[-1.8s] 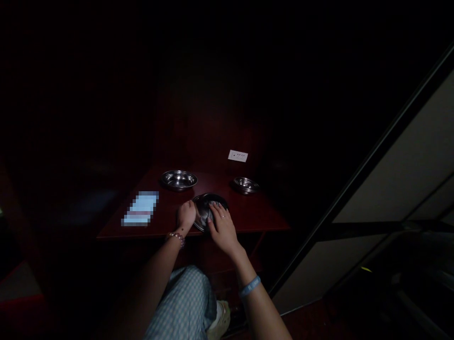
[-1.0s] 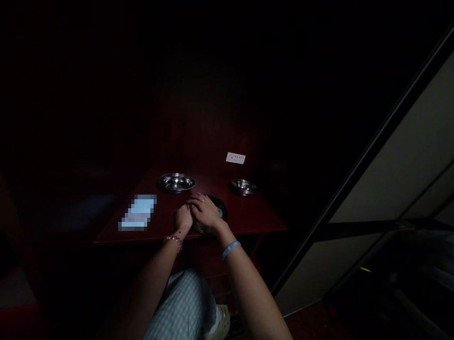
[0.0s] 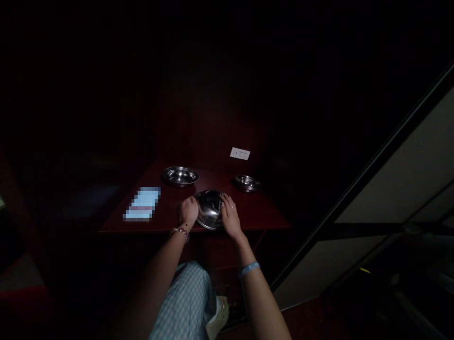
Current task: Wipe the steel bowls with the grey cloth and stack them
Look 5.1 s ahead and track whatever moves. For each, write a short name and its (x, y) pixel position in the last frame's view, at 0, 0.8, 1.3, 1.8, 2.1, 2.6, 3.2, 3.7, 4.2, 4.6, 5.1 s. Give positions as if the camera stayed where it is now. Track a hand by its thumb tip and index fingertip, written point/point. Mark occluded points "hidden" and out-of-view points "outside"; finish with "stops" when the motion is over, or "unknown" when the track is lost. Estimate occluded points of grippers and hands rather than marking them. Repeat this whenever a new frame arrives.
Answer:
steel bowl: (210, 210) (220, 207) (210, 212) (211, 210) (212, 210) (213, 210) (214, 210) (215, 210) (214, 208) stops
grey cloth: (221, 207) (220, 217) (204, 199) (214, 195) (221, 197) (223, 197) (226, 198) (231, 203) (240, 201) (232, 205) hidden
right hand: (222, 203)/(218, 195) (198, 200)/(199, 190) (202, 189)/(198, 192) (215, 187)/(213, 190) (223, 190)/(220, 191) (225, 191)/(220, 192) (227, 193)/(221, 193) (235, 196)/(227, 195) (247, 197)/(245, 191) (234, 196)/(227, 197) (234, 196)/(228, 197)

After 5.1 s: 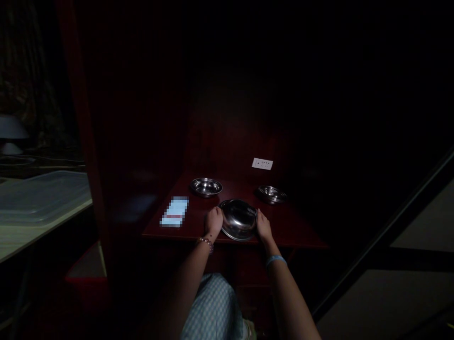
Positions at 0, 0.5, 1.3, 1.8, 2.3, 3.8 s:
grey cloth: hidden hidden hidden (253, 215) (256, 216) (266, 216)
right hand: (259, 209)/(252, 210) (258, 210)/(252, 211) (258, 209)/(251, 212) (257, 209)/(250, 213) (259, 210)/(252, 214) (268, 211)/(268, 213)

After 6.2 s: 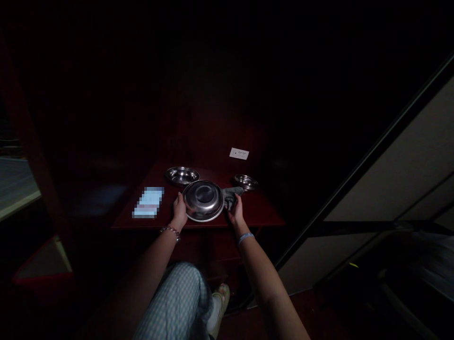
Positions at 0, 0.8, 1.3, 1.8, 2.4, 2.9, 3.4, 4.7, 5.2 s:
grey cloth: (231, 197) (233, 195) (230, 196) (228, 196) (228, 196) (227, 197) (259, 186) (228, 197) (229, 193)

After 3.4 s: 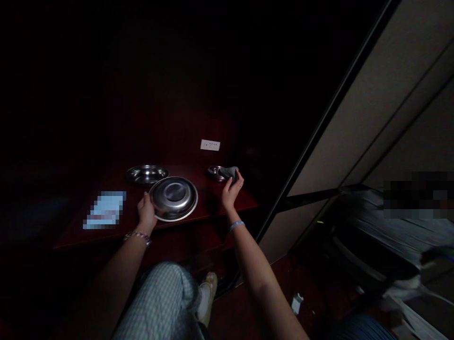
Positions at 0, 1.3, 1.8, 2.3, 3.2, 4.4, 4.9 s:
steel bowl: (174, 198) (178, 200) (181, 199) (182, 190) stops
grey cloth: (230, 174) (201, 189) (202, 186) (200, 177) (202, 185) (208, 186) (208, 179)
left hand: (146, 190)/(154, 194) (154, 186)/(160, 195) (155, 191)/(162, 200) (157, 183)/(163, 185) (161, 191)/(167, 187) (162, 191)/(168, 189) (161, 188)/(167, 185)
right hand: (232, 178)/(237, 170) (202, 190)/(194, 195) (202, 183)/(195, 190) (199, 178)/(191, 182) (201, 185)/(194, 186) (209, 186)/(199, 186) (209, 183)/(203, 183)

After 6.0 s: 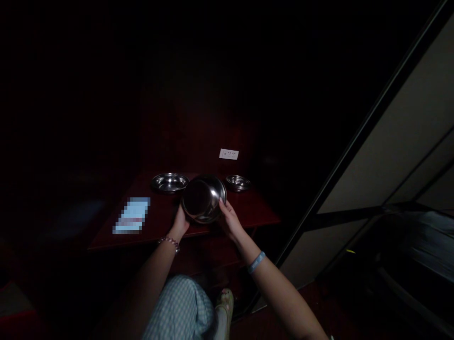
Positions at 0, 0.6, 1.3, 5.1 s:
steel bowl: (204, 199) (212, 202) (212, 203) (213, 209)
steel bowl: (238, 182) (238, 182) (238, 182) (216, 195)
left hand: (183, 198)/(189, 196) (186, 198)/(189, 194) (199, 204)/(198, 195) (192, 197)/(197, 194)
right hand: (220, 197)/(212, 195) (214, 216)/(211, 217) (214, 219)/(211, 216) (227, 197)/(225, 199)

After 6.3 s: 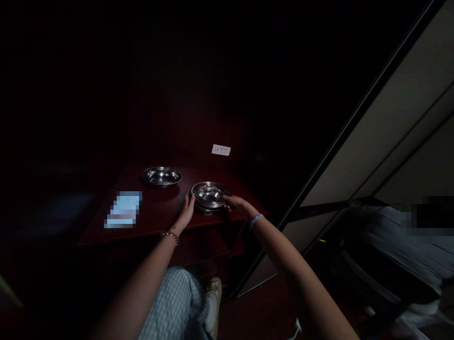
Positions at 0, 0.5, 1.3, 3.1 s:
steel bowl: (209, 205) (208, 205) (208, 202) (228, 182)
steel bowl: (209, 194) (208, 196) (208, 195) (228, 177)
right hand: (221, 197)/(222, 201) (220, 200)/(220, 203) (218, 200)/(211, 207) (236, 179)/(228, 183)

